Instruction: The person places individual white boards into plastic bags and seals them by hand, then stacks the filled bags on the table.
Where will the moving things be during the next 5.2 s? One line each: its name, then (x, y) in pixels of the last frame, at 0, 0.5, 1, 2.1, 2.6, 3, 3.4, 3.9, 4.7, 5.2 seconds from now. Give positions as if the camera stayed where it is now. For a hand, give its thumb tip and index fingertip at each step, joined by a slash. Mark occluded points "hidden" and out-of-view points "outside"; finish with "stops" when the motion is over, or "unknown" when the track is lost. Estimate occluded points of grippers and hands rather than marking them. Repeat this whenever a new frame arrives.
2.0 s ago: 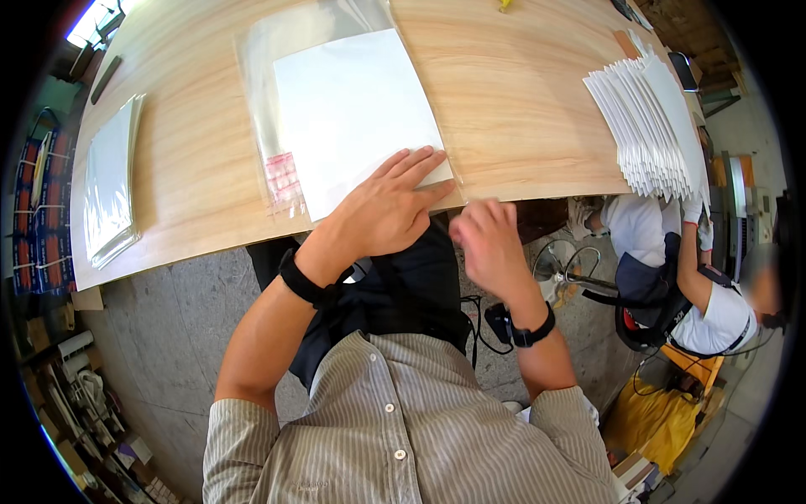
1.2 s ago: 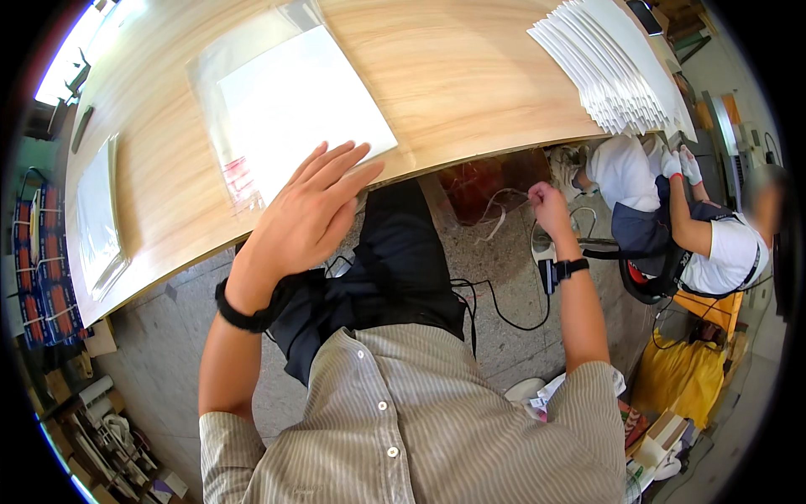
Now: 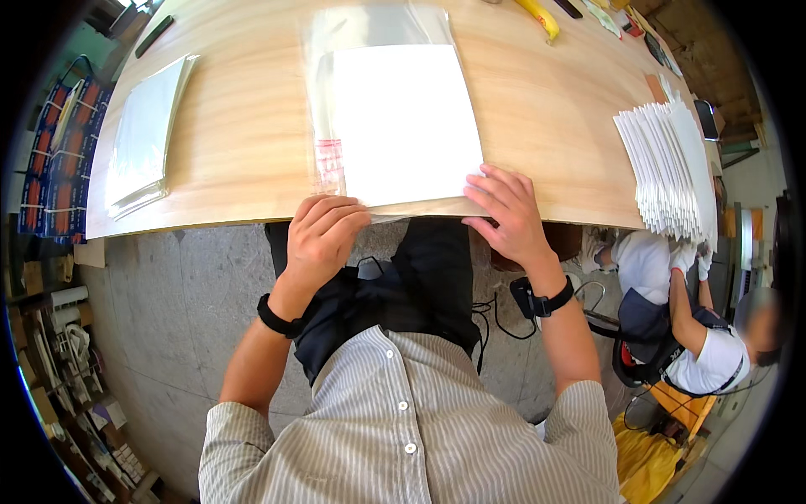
white board in clear plastic bag: (405, 123) (404, 125) (402, 124) (398, 120) (384, 118) (402, 108) (275, 73) (140, 134) (144, 126) (143, 127)
left hand: (361, 222)/(363, 216) (347, 216)/(347, 211) (343, 203)/(338, 202) (366, 245)/(359, 194) (347, 223)/(354, 195) (354, 213)/(361, 193) (277, 205)/(261, 167) (132, 193)/(126, 184) (176, 163)/(161, 151) (180, 166)/(159, 156)
right hand: (470, 221)/(467, 190) (470, 201)/(474, 197) (471, 191)/(478, 190) (475, 210)/(489, 175) (495, 221)/(474, 229) (485, 180)/(478, 170) (354, 197)/(341, 183) (485, 173)/(498, 145) (477, 178)/(490, 156) (479, 176)/(492, 158)

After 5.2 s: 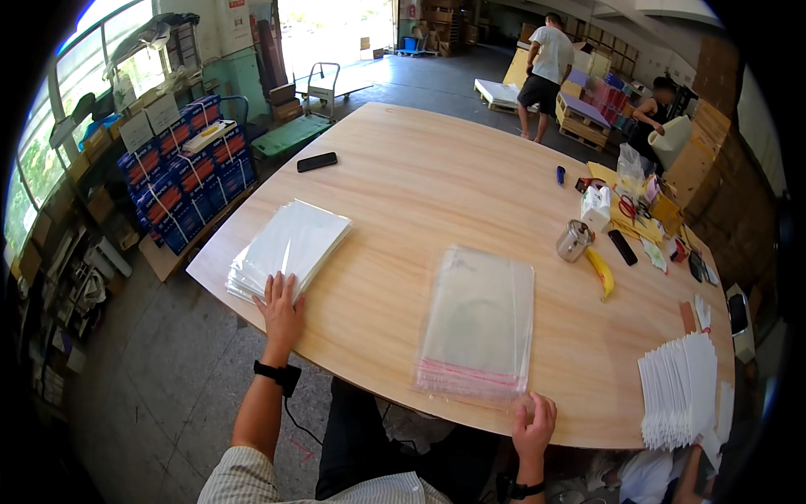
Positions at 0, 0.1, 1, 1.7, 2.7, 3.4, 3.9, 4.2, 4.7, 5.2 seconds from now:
white board: hidden hidden hidden hidden (703, 386) (701, 396) (694, 393) (691, 400) (607, 406) (544, 432)
left hand: (303, 298)/(290, 277) (303, 297)/(291, 277) (307, 295)/(287, 274) (286, 289)/(272, 273) (283, 282)/(273, 265) (287, 286)/(277, 268) (287, 283)/(277, 264) (288, 286)/(276, 267) (439, 368)/(445, 355) (443, 380)/(454, 363)
right hand: (519, 407)/(532, 395) (520, 406)/(533, 394) (522, 404)/(532, 393) (511, 404)/(524, 393) (689, 442)/(698, 427) (683, 448)/(686, 443) (690, 437)/(684, 437) (678, 453)/(680, 448) (616, 465)/(616, 454) (570, 486)/(571, 469)

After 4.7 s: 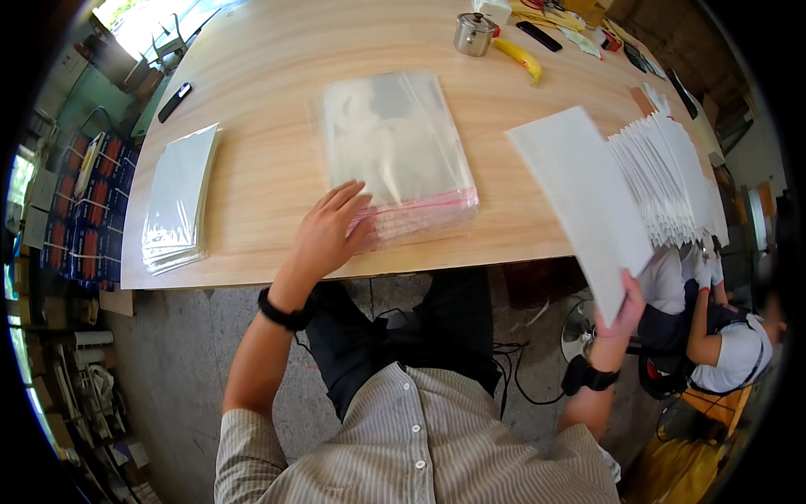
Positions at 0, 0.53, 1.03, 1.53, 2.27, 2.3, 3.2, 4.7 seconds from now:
white board: (587, 202) (526, 249) (483, 299) (489, 288) (462, 258) (460, 254) (433, 186) (430, 185)
clear plastic bag: (395, 151) (391, 154) (391, 165) (381, 176) (443, 243) (445, 242) (430, 190) (427, 190)
left hand: (366, 220)/(365, 202) (381, 232)/(382, 207) (384, 219)/(383, 219) (411, 245)/(406, 245) (442, 284)/(444, 278) (445, 288)/(447, 281) (423, 272)/(429, 265) (481, 261)/(505, 242)
right hand: (626, 271)/(621, 258) (584, 307)/(576, 285) (557, 331)/(543, 308) (553, 331)/(546, 308) (508, 312)/(503, 303) (505, 311)/(499, 302) (468, 262)/(450, 256) (517, 257)/(518, 256)

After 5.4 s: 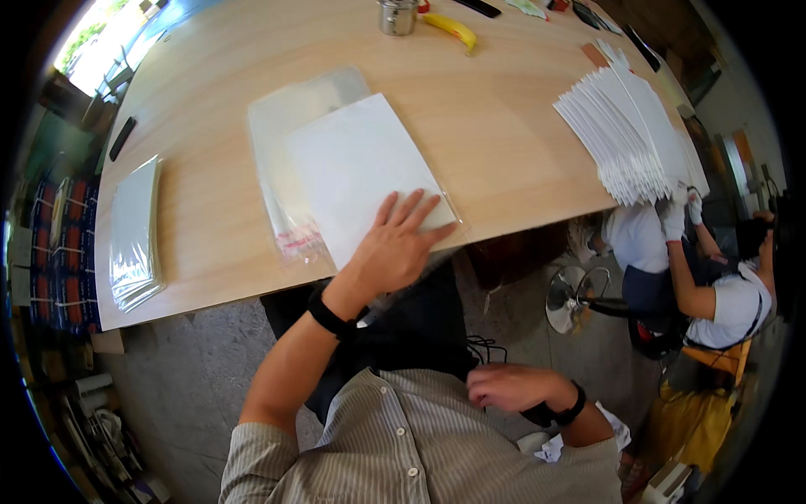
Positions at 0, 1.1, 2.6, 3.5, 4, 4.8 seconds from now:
thin adhesive backing strip: (485, 353) (493, 291) hidden hidden hidden hidden
left hand: (421, 248)/(450, 223) (343, 295)/(356, 267) (343, 295)/(353, 285) (332, 269)/(327, 252) (341, 280)/(336, 259) (328, 265)/(324, 263)
right hand: (479, 405)/(480, 401) (547, 254)/(553, 231) (505, 245)/(506, 237) (441, 232)/(444, 228) (449, 238)/(446, 229) (447, 220)/(450, 216)

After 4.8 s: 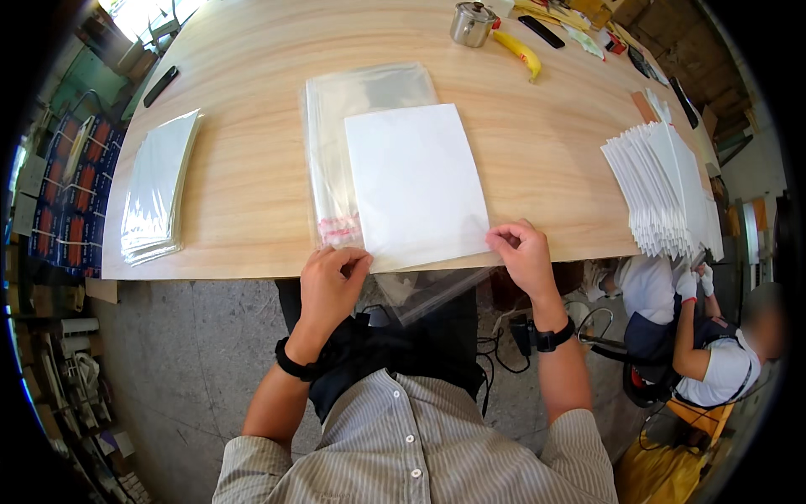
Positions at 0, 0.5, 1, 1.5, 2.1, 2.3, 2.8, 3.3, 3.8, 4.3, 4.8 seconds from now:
white board: (417, 184) (413, 185) (414, 184) (411, 185) (403, 178) (384, 178) (144, 234) (144, 190) (149, 180) (142, 173) (142, 173)
clear plastic bag: (417, 186) (413, 186) (414, 184) (411, 185) (403, 178) (384, 178) (144, 234) (144, 190) (149, 180) (142, 173) (142, 173)
clear plastic bag: (426, 282) (426, 282) (426, 282) (426, 282) (426, 282) (426, 282) (426, 282) (426, 282) (426, 282) (426, 282) (432, 245)
left hand: (364, 261)/(361, 257) (365, 263)/(358, 240) (408, 308)/(393, 250) (377, 278)/(377, 254) (374, 270)/(362, 258) (334, 287)/(334, 281) (184, 263)/(186, 245) (146, 228)/(151, 233) (183, 213)/(165, 198) (179, 218)/(162, 197) (168, 203)/(155, 185)
right hand: (488, 239)/(491, 236) (486, 232)/(500, 235) (471, 265)/(484, 227) (484, 239)/(497, 222) (497, 217)/(491, 205) (474, 232)/(470, 215) (437, 274)/(429, 255) (532, 257)/(526, 248) (523, 245)/(527, 226) (507, 241)/(514, 220) (509, 237)/(516, 219)

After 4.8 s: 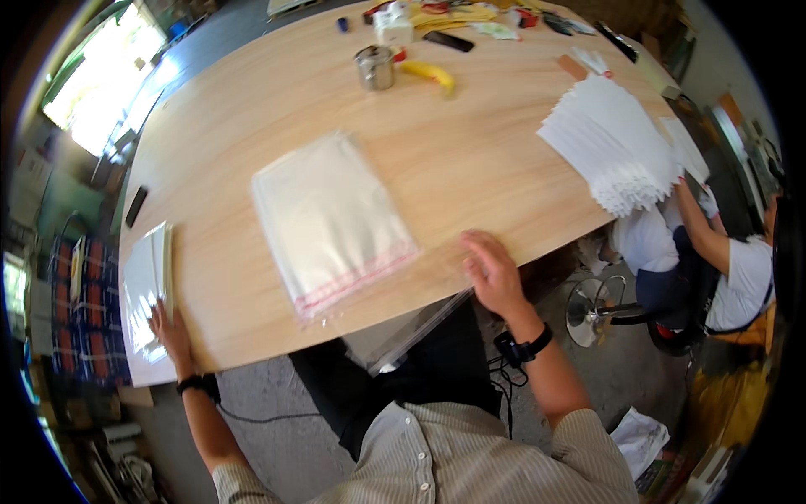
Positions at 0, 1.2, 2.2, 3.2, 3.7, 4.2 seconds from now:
clear plastic bag: (384, 296) (357, 269) (349, 252) (338, 236) (336, 235) (341, 222)
left hand: (173, 311)/(158, 298) (391, 361)/(389, 329) (367, 345)/(362, 330) (370, 313)/(364, 296) stops
right hand: (464, 259)/(467, 239) (435, 279)/(427, 284) (425, 271)/(422, 275) (436, 277)/(436, 288) (440, 274)/(442, 284) (442, 271)/(441, 280)

